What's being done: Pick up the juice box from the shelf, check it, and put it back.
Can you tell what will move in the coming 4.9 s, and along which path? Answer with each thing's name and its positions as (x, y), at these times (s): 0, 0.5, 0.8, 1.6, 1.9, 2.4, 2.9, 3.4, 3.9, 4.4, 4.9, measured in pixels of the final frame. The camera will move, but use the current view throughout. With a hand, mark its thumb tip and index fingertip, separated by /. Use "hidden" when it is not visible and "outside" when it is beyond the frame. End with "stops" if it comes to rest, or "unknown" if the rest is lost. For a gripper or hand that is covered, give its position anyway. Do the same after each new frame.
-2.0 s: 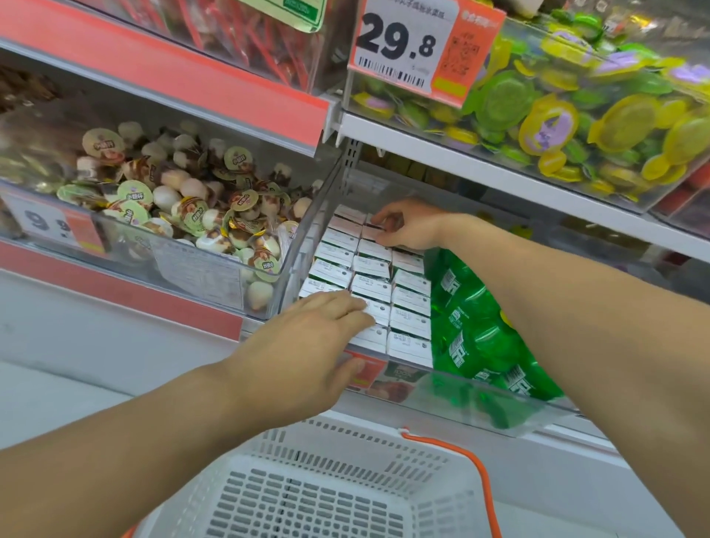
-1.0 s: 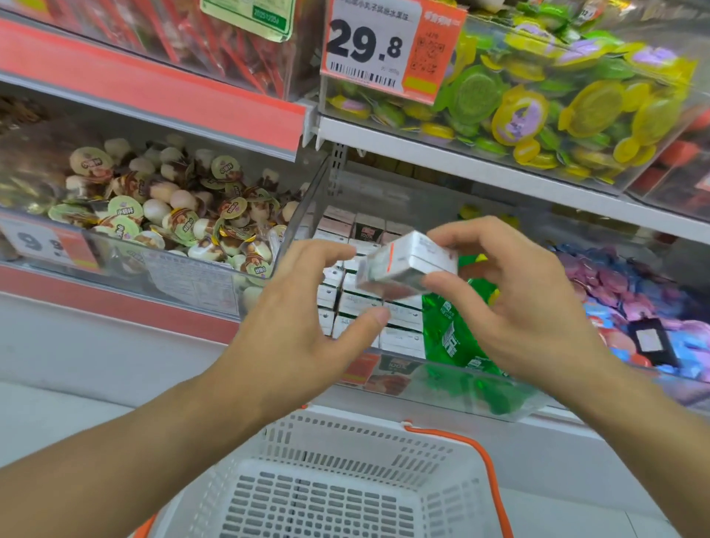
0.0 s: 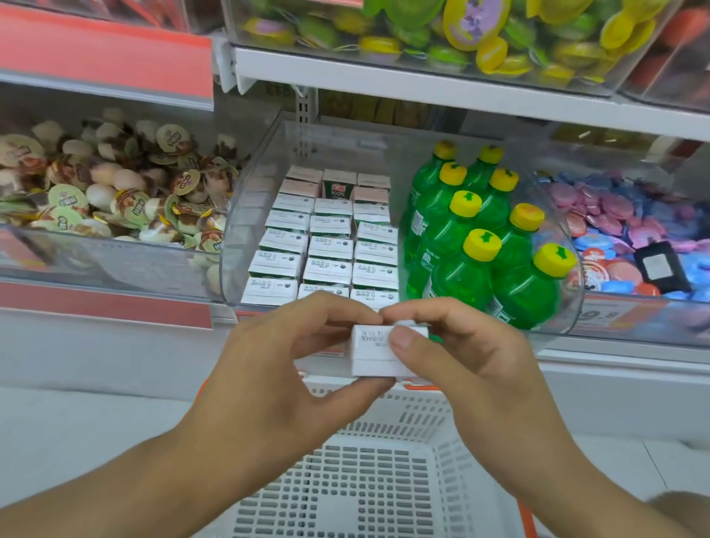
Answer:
small apple juice carton: (388, 349) (382, 346) (374, 329) (355, 387) (370, 383) (342, 362) (340, 356) (353, 374) (345, 372) stops
left hand: (398, 383)/(391, 322) (394, 380)/(380, 321) (387, 367)/(373, 308) (340, 323)/(345, 333) (344, 329)/(372, 322) (324, 304)/(348, 291) (316, 299)/(352, 304) (331, 317)/(343, 324) (325, 332)/(332, 305) (318, 325)/(336, 311) (329, 338)/(339, 310)
right hand: (390, 338)/(381, 319) (418, 366)/(380, 310) (387, 332)/(381, 292) (352, 396)/(351, 318) (367, 385)/(351, 312) (341, 418)/(341, 305) (331, 456)/(353, 310) (317, 496)/(351, 311) (307, 485)/(351, 306) (324, 466)/(353, 310) (332, 439)/(353, 316)

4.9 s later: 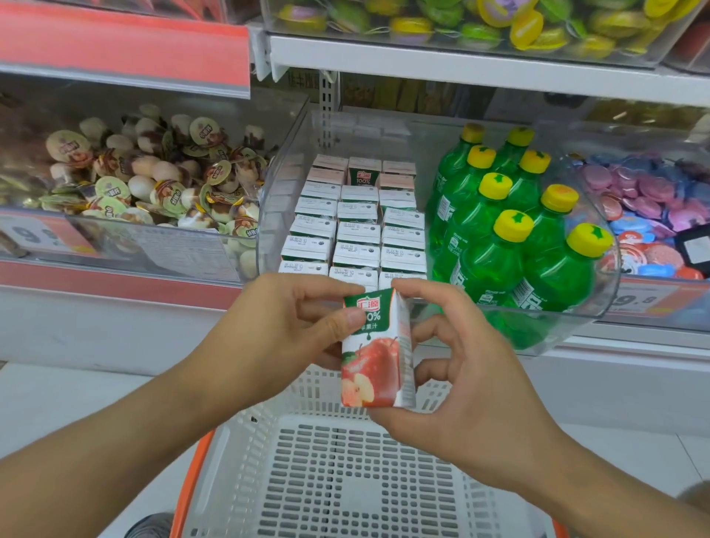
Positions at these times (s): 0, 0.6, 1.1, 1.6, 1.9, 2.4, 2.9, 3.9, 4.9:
small apple juice carton: (377, 349) (396, 367) (392, 345) (434, 307) (420, 328) (411, 330) (388, 301) (369, 161) (363, 179)
left hand: (361, 316)/(370, 290) (387, 351)/(407, 302) (376, 325)/(390, 296) (421, 340)/(405, 265) (435, 379)/(430, 274) (421, 379)/(419, 284) (389, 305)/(382, 235) (377, 304)/(368, 267) (373, 306)/(370, 277)
right hand: (366, 411)/(386, 293) (415, 320)/(410, 306) (399, 377)/(395, 272) (445, 298)/(412, 291) (440, 304)/(390, 315) (441, 357)/(381, 317) (421, 354)/(393, 305) (364, 172)/(390, 135) (358, 175)/(359, 154)

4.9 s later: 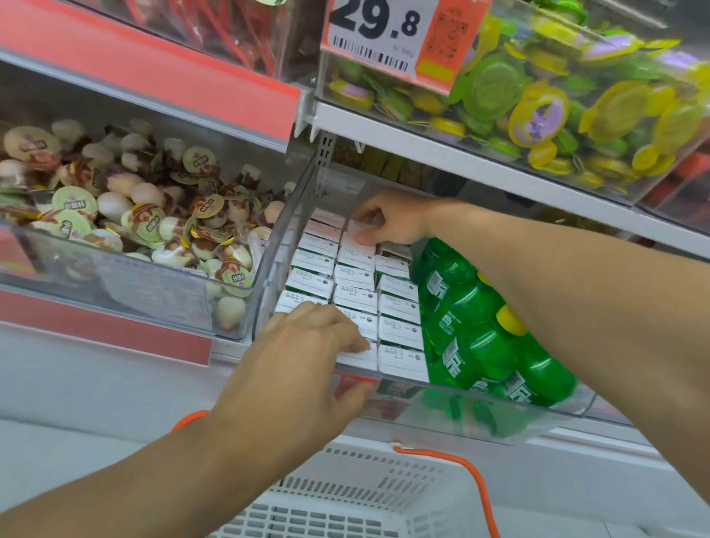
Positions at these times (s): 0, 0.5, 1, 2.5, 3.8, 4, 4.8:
small apple juice carton: (362, 227) (377, 209) (502, 524) (493, 521) (481, 466) (475, 466) (490, 440)
left hand: (377, 386)/(369, 349) (387, 381)/(379, 336) (484, 403)/(450, 395) outside/(457, 455) (467, 501)/(459, 428) (446, 490)/(449, 437) (438, 467)/(442, 414)
right hand: (354, 236)/(355, 215) (374, 228)/(379, 194) (508, 465)/(468, 384) outside/(436, 445) (453, 490)/(435, 455) (459, 457)/(440, 448) (492, 463)/(458, 413)

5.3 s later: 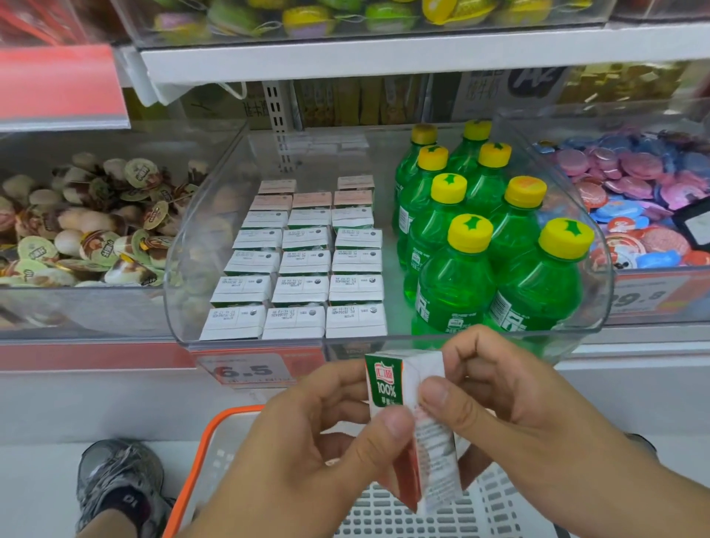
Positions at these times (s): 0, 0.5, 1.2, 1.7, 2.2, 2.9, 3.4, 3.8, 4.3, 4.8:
small apple juice carton: (414, 427) (385, 429) (412, 447) (398, 427) (423, 446) (434, 443) (399, 436) (392, 412) (425, 443) (343, 422)
left hand: (411, 442)/(410, 372) (373, 402)/(410, 370) (391, 421)/(384, 384) (365, 388)/(364, 371) (441, 514)/(413, 368) (425, 458)/(393, 344) (383, 417)/(364, 355) (372, 393)/(352, 338) outside/(351, 299) (329, 404)/(319, 314)
right hand: (435, 416)/(437, 394) (415, 489)/(415, 389) (429, 409)/(393, 378) unknown

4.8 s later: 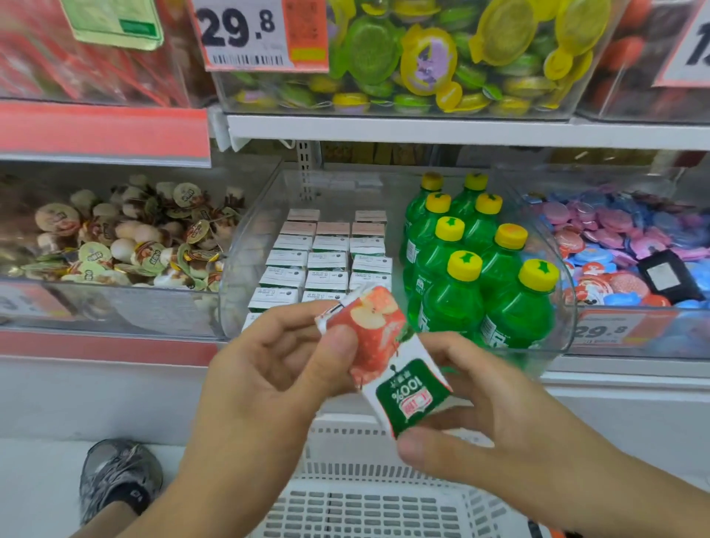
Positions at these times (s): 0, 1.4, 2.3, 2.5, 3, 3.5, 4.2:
small apple juice carton: (384, 359) (337, 215) stops
small apple juice carton: (368, 332) (368, 332) (369, 337) (370, 339) (369, 339) (373, 320) (393, 389)
left hand: (369, 361)/(351, 316) (324, 361)/(322, 324) (321, 358)/(320, 321) (320, 356)/(319, 320) (316, 358)/(321, 323) (353, 348)/(333, 306) (391, 346)/(356, 339)
right hand: (400, 447)/(383, 363) (350, 218)/(337, 201) (388, 343)/(360, 319) (394, 343)/(365, 318) (391, 343)/(354, 321) (399, 330)/(362, 295) (416, 351)/(389, 361)

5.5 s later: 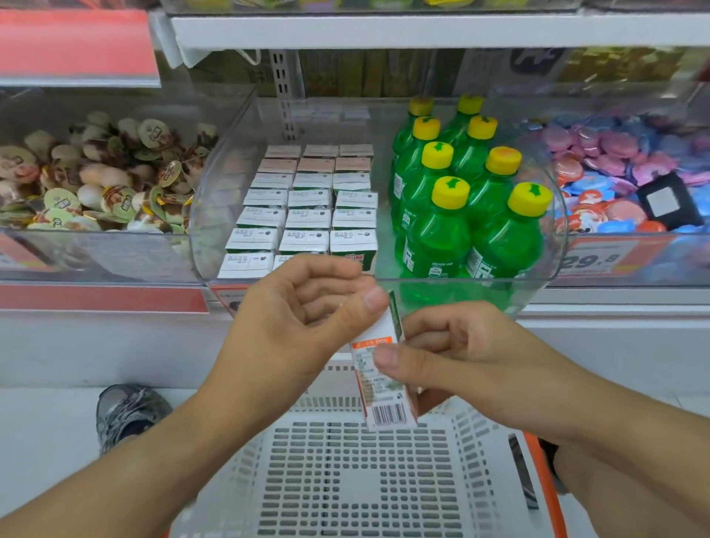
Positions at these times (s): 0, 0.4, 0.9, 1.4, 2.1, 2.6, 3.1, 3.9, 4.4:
small apple juice carton: (383, 364) (398, 338) (378, 326) (379, 333) (412, 330) (415, 340) (407, 340) (399, 335) (398, 329)
left hand: (393, 304)/(364, 277) (369, 305)/(375, 270) (347, 283)/(373, 275) (383, 293)/(369, 274) (420, 359)/(411, 294) (418, 373)/(415, 307) (395, 332)/(401, 274) (367, 301)/(380, 282) (361, 295)/(379, 278)
right hand: (377, 360)/(384, 374) (400, 300)/(405, 334) (389, 376)/(391, 321) (387, 370)/(402, 322) (443, 327)/(413, 316) (446, 345)/(405, 305) (440, 306)/(383, 309) (407, 383)/(380, 301) (412, 391)/(375, 297)

